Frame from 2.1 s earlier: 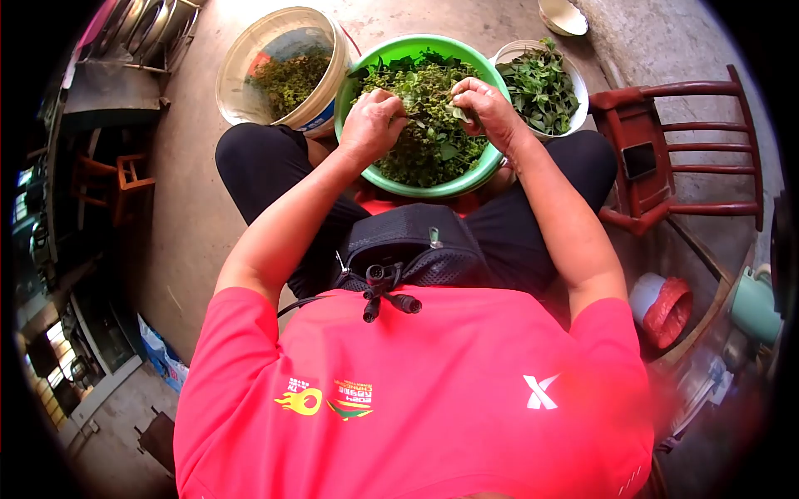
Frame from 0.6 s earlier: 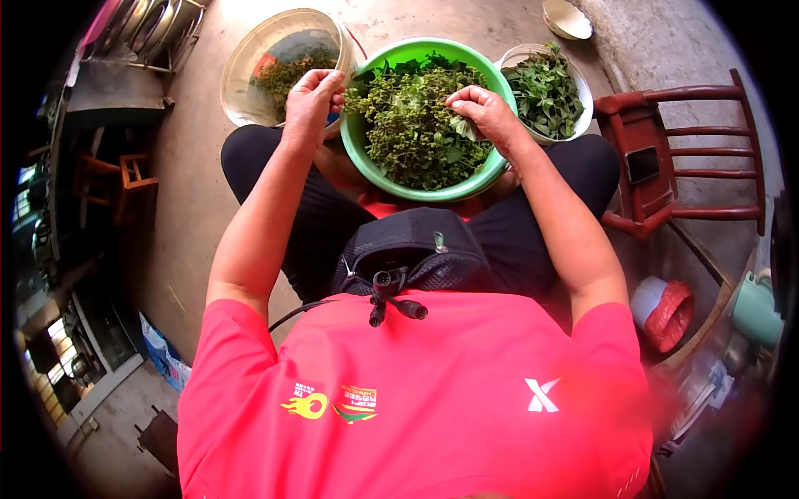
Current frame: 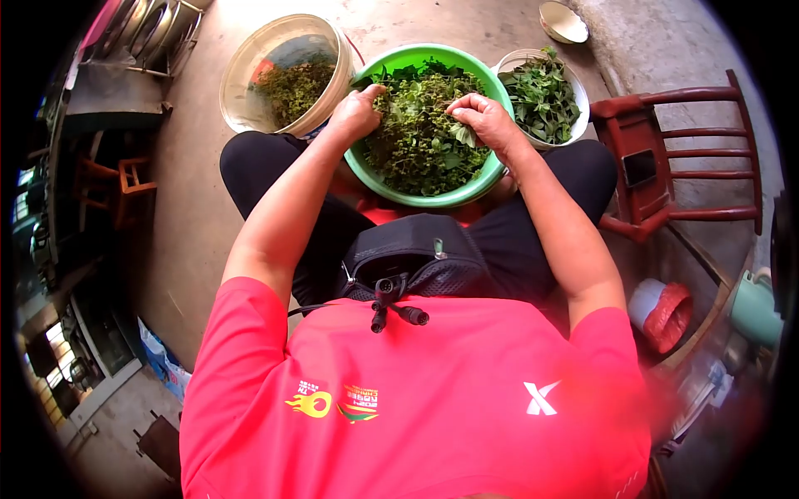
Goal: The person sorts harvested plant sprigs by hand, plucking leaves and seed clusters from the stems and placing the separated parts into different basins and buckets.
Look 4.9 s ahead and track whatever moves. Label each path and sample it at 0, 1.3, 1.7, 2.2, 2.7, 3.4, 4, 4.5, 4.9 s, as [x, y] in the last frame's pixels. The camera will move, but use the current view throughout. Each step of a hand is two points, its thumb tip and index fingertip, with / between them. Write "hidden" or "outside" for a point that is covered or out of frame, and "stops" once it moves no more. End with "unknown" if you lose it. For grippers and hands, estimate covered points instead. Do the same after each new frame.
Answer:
handful of plucked green leaves: [463, 131] [447, 131] [458, 119] [447, 117] [442, 125] [485, 109] [437, 126] [409, 115] [442, 101]
branched sprig with green seeds: [390, 102] [398, 109] [394, 104] [408, 107] [394, 73] [308, 77] [308, 77] hidden hidden
left hand: [377, 116]/[380, 89] [405, 90]/[406, 80] [387, 83]/[390, 74] [403, 89]/[405, 79] [368, 59]/[367, 51] [320, 76]/[313, 64] [376, 123]/[374, 120] [380, 128]/[378, 117] [382, 131]/[372, 99]
right hand: [454, 111]/[449, 110] [426, 126]/[426, 120] [447, 113]/[450, 111] [434, 120]/[433, 107] [435, 112]/[434, 109] [477, 83]/[472, 83] [428, 126]/[424, 114] [414, 128]/[410, 117] [435, 106]/[435, 106]

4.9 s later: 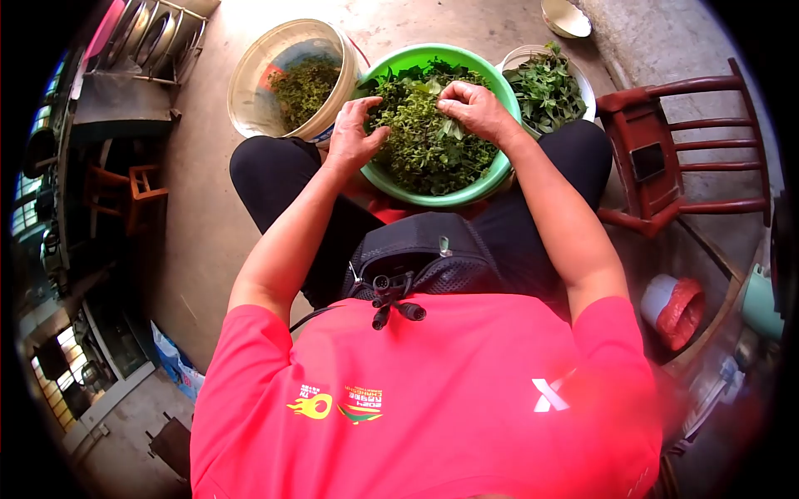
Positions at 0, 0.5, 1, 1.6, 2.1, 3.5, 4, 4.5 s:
handful of plucked green leaves: [447, 100] [448, 128] [452, 141] [543, 51] hidden hidden hidden hidden
bushy green seed cluster: hidden hidden hidden [406, 125] [408, 120] [398, 117] [392, 114] [351, 86]
handful of broad green leaves: hidden hidden hidden hidden hidden hidden [448, 103] [471, 88]
left hand: [389, 132]/[377, 100] [414, 140]/[405, 103] [407, 126]/[404, 118] [385, 133]/[387, 118] [387, 120]/[381, 115] [380, 110]/[384, 104] [368, 108]/[366, 108] [320, 85]/[335, 78]
right hand: [440, 105]/[441, 105] [439, 122]/[443, 120] [435, 125]/[437, 131] [546, 59]/[551, 61] [494, 86]/[491, 78] [423, 130]/[417, 120] [455, 102]/[454, 102] [476, 83]/[475, 80]

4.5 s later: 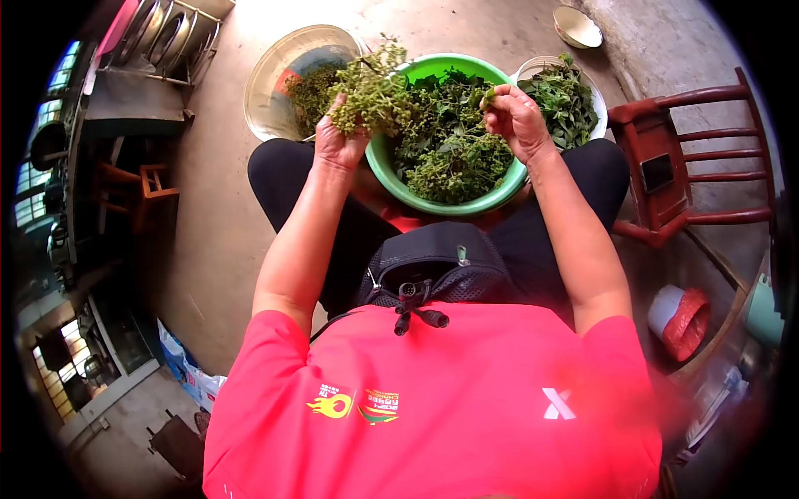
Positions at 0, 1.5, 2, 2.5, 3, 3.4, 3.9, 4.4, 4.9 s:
bushy green seed cluster: [371, 94] [332, 86] stops
large leafy seed cluster: hidden [456, 153] [456, 153] [453, 150] [446, 145] [434, 135] [415, 123] [409, 124] [406, 115]
handful of broad green leaves: [488, 100] [465, 119] [477, 111] [486, 118] [490, 119] [474, 147] [463, 115] [462, 114] [485, 105]
left hand: [340, 92]/[355, 86] [432, 168]/[438, 146] [430, 169]/[438, 148] [427, 162]/[434, 140] [417, 144]/[420, 127] [403, 130]/[404, 122] [389, 122]/[398, 113] [388, 120]/[411, 116] [386, 120]/[405, 111]
right hand: [493, 95]/[493, 92] [464, 113]/[464, 115] [477, 99]/[476, 102] [476, 104]/[477, 111] [481, 106]/[480, 112] [472, 149]/[467, 139] [467, 127]/[455, 108] [459, 112]/[453, 118] [493, 101]/[481, 94]

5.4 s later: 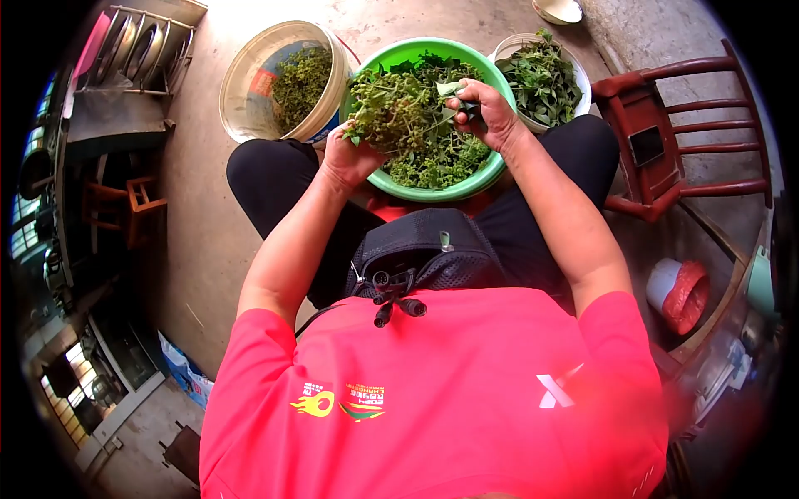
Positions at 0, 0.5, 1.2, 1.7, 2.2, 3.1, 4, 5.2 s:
large leafy seed cluster: [391, 111] [394, 118] [376, 110] [384, 116] [308, 79] [297, 88] stops
handful of broad green leaves: [458, 100] [459, 100] [457, 114] [441, 146] [451, 120] [465, 100] [455, 106] [492, 85]
left hand: [361, 110]/[389, 100] [365, 112]/[393, 102] [347, 111]/[367, 99] [353, 113]/[376, 104] [283, 78]/[286, 69] [390, 117]/[387, 109] [401, 134]/[399, 129] [443, 136]/[446, 126]
right hand: [461, 91]/[453, 88] [461, 83]/[458, 89] [453, 97]/[450, 94] [419, 136]/[422, 138] [442, 109]/[447, 110] [466, 79]/[467, 91] [454, 85]/[456, 96] [500, 68]/[499, 75]

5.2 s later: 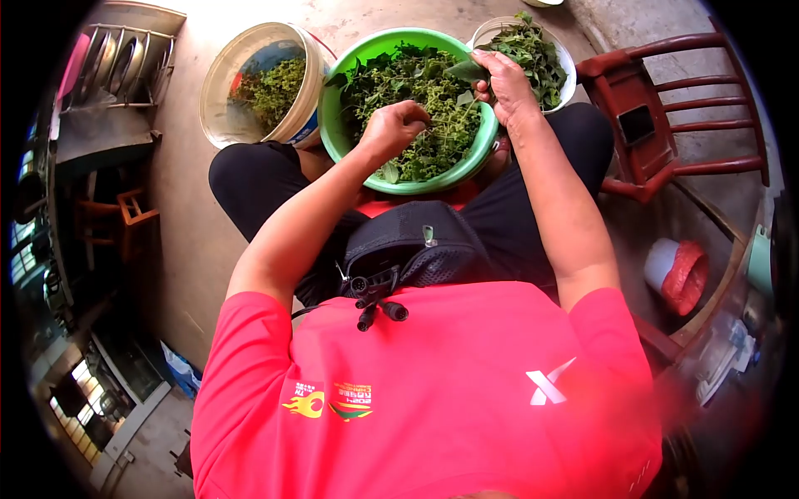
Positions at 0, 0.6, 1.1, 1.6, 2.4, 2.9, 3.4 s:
handful of broad green leaves: [468, 71] [427, 110] [419, 114] [414, 114] [419, 113] [426, 102] [434, 108]
thin-stemmed seed sprig: [436, 115] [396, 97] [389, 97] [376, 96] [389, 90] [375, 92] [391, 90]
left hand: [422, 127]/[424, 117] [372, 110]/[369, 104] [377, 110]/[373, 110] [368, 112]/[361, 112] [380, 112]/[376, 110] [365, 114]/[361, 111] [377, 108]/[372, 106]
right hand: [476, 52]/[476, 61] [417, 92]/[415, 99] [405, 106]/[411, 102] [404, 105]/[403, 97] [412, 97]/[413, 102] [418, 88]/[415, 85] [418, 87]/[420, 95]

